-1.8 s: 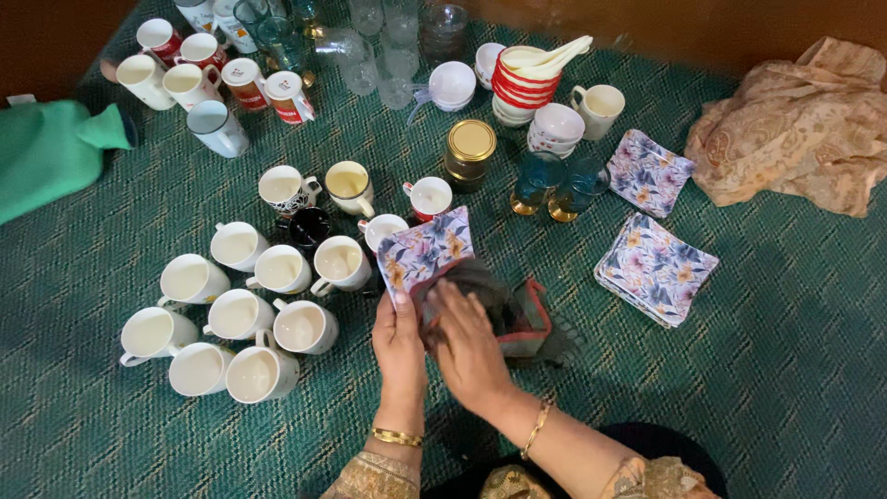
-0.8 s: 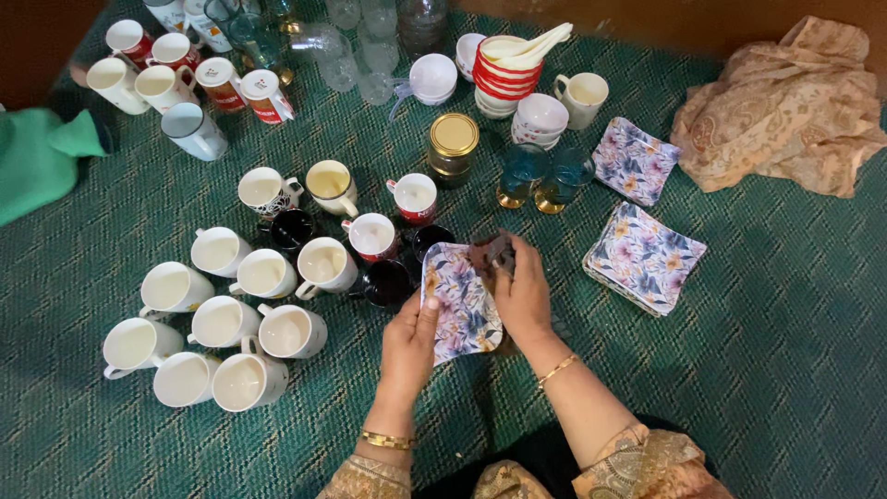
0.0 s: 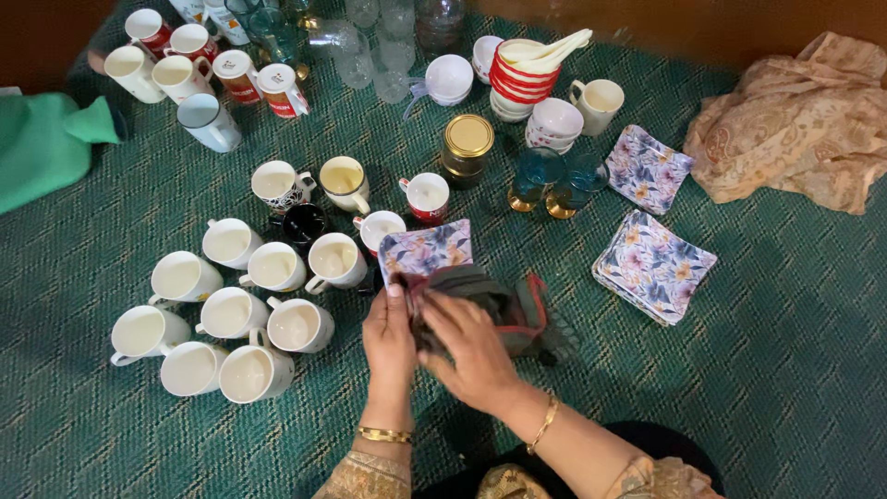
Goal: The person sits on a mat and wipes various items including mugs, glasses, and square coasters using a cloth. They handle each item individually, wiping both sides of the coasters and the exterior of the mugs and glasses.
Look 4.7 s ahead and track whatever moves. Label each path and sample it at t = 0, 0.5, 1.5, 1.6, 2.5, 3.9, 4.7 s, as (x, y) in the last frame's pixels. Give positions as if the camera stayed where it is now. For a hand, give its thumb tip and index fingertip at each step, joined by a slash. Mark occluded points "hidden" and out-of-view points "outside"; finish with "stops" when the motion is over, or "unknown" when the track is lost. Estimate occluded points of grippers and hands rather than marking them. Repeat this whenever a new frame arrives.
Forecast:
dark cloth with red trim: (488, 305) (525, 312) (506, 284) (500, 289) (527, 295) (527, 328) (527, 328)
square floral coaster: (427, 258) (407, 266) (422, 279) (421, 282) (451, 296) (515, 276) (658, 150)
left hand: (394, 288)/(407, 281) (355, 285)/(382, 270) (376, 286)/(403, 276) (378, 285)/(407, 275) (440, 312)/(459, 318) (452, 286)/(479, 283) (530, 250)/(540, 246)
right hand: (421, 357)/(422, 299) (447, 315)/(458, 297) (529, 266)/(513, 260) (491, 290)/(480, 275) (471, 285)/(490, 241) (573, 271)/(558, 265) (653, 187)/(652, 180)

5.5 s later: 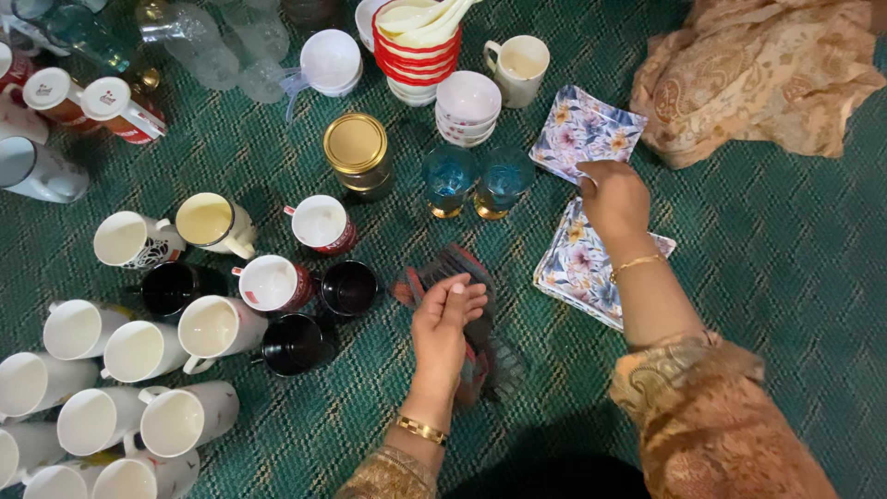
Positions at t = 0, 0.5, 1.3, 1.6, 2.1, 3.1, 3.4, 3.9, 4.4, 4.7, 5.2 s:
dark cloth with red trim: (478, 340) (478, 340) (478, 340) (443, 317) (480, 305) (452, 270) (433, 312) (410, 341) (417, 305) (439, 282) (385, 335)
square floral coaster: (588, 134) (591, 155) stops
square floral coaster: (585, 263) (585, 263) (403, 344) (274, 357) (299, 375) (348, 387) (282, 389) (323, 355) (378, 396) (355, 379) (282, 363)
left hand: (457, 285)/(469, 277) (458, 296)/(470, 286) (349, 330)/(382, 303) (273, 373)/(262, 329) (253, 378)/(285, 336) (324, 379)/(342, 341) (254, 396)/(273, 350) (264, 386)/(324, 336) (344, 366)/(379, 352) (333, 373)/(352, 347) (264, 373)/(302, 343)
right hand: (584, 181)/(579, 168) (541, 289)/(558, 263) (410, 420)/(398, 403) (409, 360)/(411, 301) (471, 292)/(471, 278) (380, 361)/(414, 335) (352, 442)/(389, 393) (343, 466)/(374, 453) (359, 399)/(375, 386) (374, 373)/(401, 346) (362, 464)/(359, 443)

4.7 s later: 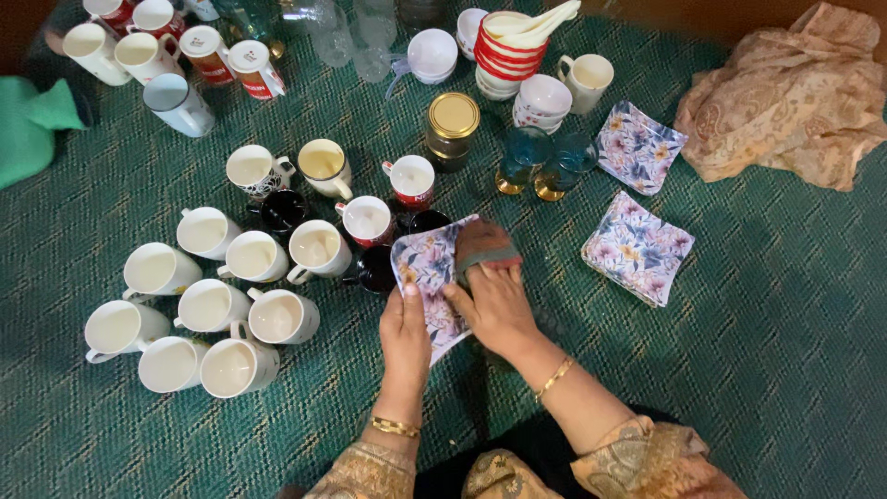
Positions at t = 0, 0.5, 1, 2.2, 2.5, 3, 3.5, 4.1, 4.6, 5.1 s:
dark cloth with red trim: (486, 247) (434, 285) (511, 296) (503, 234) (501, 335) (486, 343) stops
square floral coaster: (435, 284) (385, 257) (426, 257) (465, 296) (459, 278) (498, 254) (655, 144) (642, 128) (637, 123) (641, 143)
left hand: (410, 286)/(420, 275) (358, 274)/(382, 263) (348, 273)/(349, 252) (448, 303)/(464, 297) (431, 297)/(440, 290) (428, 268)/(450, 256) (481, 238)/(487, 232) (483, 248)/(490, 245) (484, 249)/(491, 245) (488, 253)/(495, 249)
right hand: (446, 287)/(466, 275) (430, 357)/(429, 340) (500, 261)/(492, 244) (500, 247)/(493, 234) (508, 248)/(493, 259) (549, 253)/(533, 243) (669, 187)/(671, 174) (634, 176)/(626, 173) (617, 177)/(613, 171) (572, 266)/(585, 251)

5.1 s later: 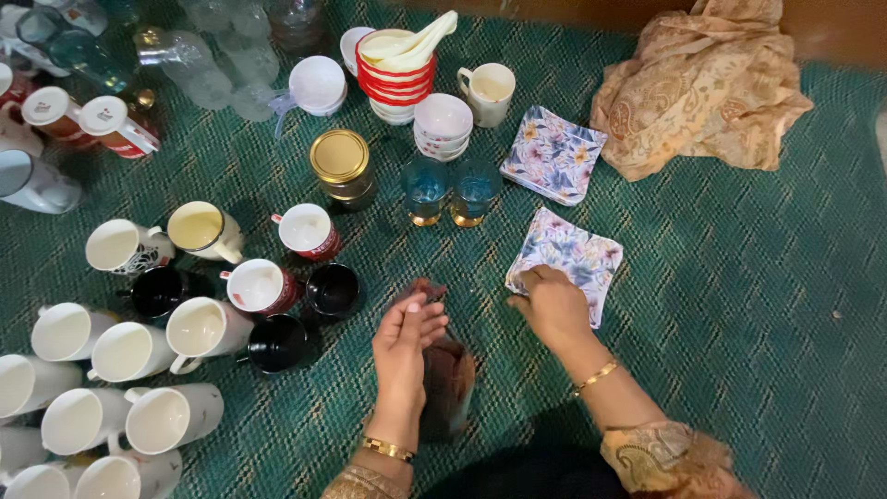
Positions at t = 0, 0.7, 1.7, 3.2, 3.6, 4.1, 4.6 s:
dark cloth with red trim: (446, 371) (446, 371) (462, 301) (379, 351) (411, 349) (348, 349) (418, 380)
square floral coaster: (568, 258) (391, 333) (295, 375) (327, 355) (344, 395) (278, 367) (330, 349)
left hand: (414, 307)/(424, 298) (327, 337)/(366, 316) (243, 381)/(268, 343) (276, 383)/(314, 360) (330, 377)/(349, 359) (225, 380)/(267, 351) (242, 378)/(270, 346)
right hand: (512, 303)/(524, 283) (401, 409)/(396, 395) (456, 322)/(466, 279) (331, 458)/(333, 433) (371, 355)/(384, 318) outside/(289, 440) (402, 340)/(397, 319)

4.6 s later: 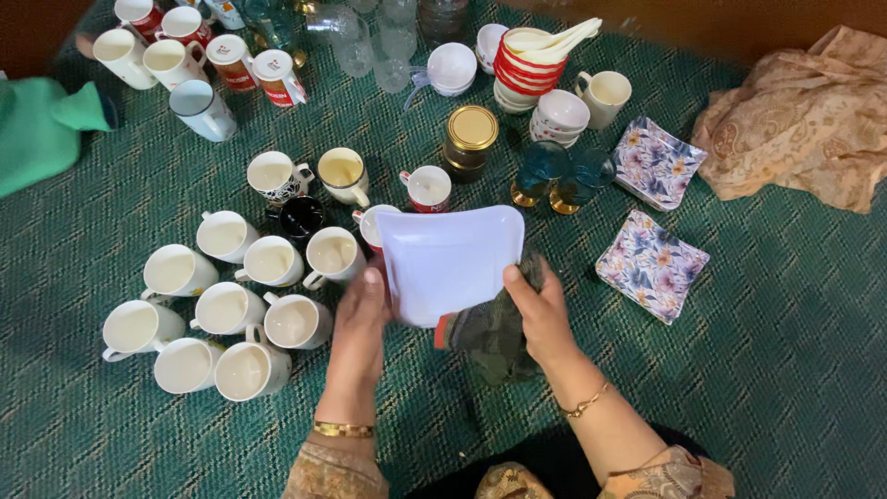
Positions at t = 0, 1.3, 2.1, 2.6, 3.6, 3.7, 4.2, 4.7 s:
dark cloth with red trim: (492, 326) (514, 348) (516, 331) stops
square floral coaster: (450, 263) (479, 287) (584, 209) (670, 137) (664, 147) (667, 142) (659, 139) (656, 136)
left hand: (368, 279)/(383, 264) (446, 306)/(464, 297) (478, 285)/(487, 271) (498, 279)/(507, 274) (518, 293)/(514, 284) (524, 295)/(517, 283) (520, 302)/(514, 278) (520, 302)/(514, 279)
right hand: (511, 268)/(499, 256) (538, 252)/(542, 244) (631, 249)/(631, 233) (702, 185)/(694, 176) (684, 188)/(679, 169) (660, 182)/(665, 168) (657, 188)/(644, 179) (648, 186)/(640, 176)

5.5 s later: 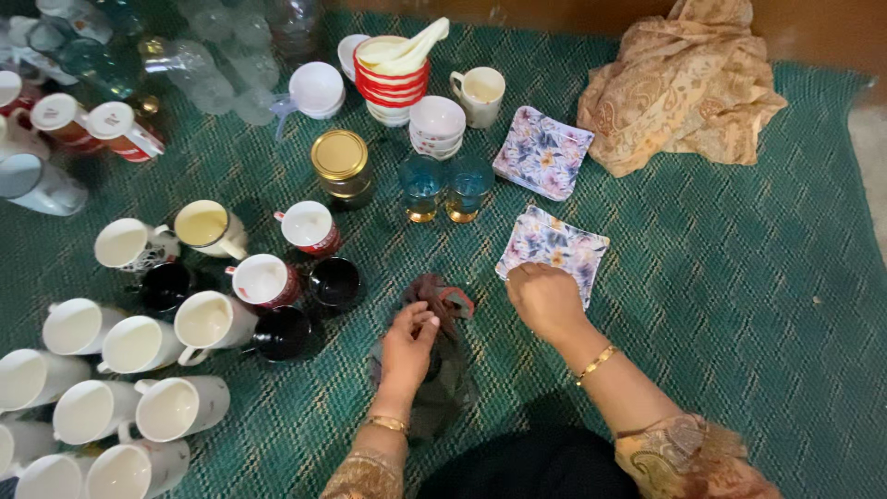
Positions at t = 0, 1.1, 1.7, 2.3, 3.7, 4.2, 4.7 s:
dark cloth with red trim: (437, 360) (429, 360) (382, 298) (369, 362) (383, 374) (421, 384) (344, 322)
square floral coaster: (554, 252) (321, 322) (386, 397) (346, 314) (322, 301) (353, 310) (412, 325)
left hand: (434, 320)/(425, 304) (241, 357)/(270, 320) (339, 357)/(363, 328) (289, 365)/(303, 328) (220, 366)/(270, 321) (281, 357)/(312, 338) (318, 359)/(369, 364)
right hand: (512, 286)/(519, 287) (442, 331)/(434, 315) (360, 370)/(341, 325) (365, 416)/(366, 399) (376, 373)/(389, 340) (423, 312)/(417, 298) (342, 408)/(333, 354)

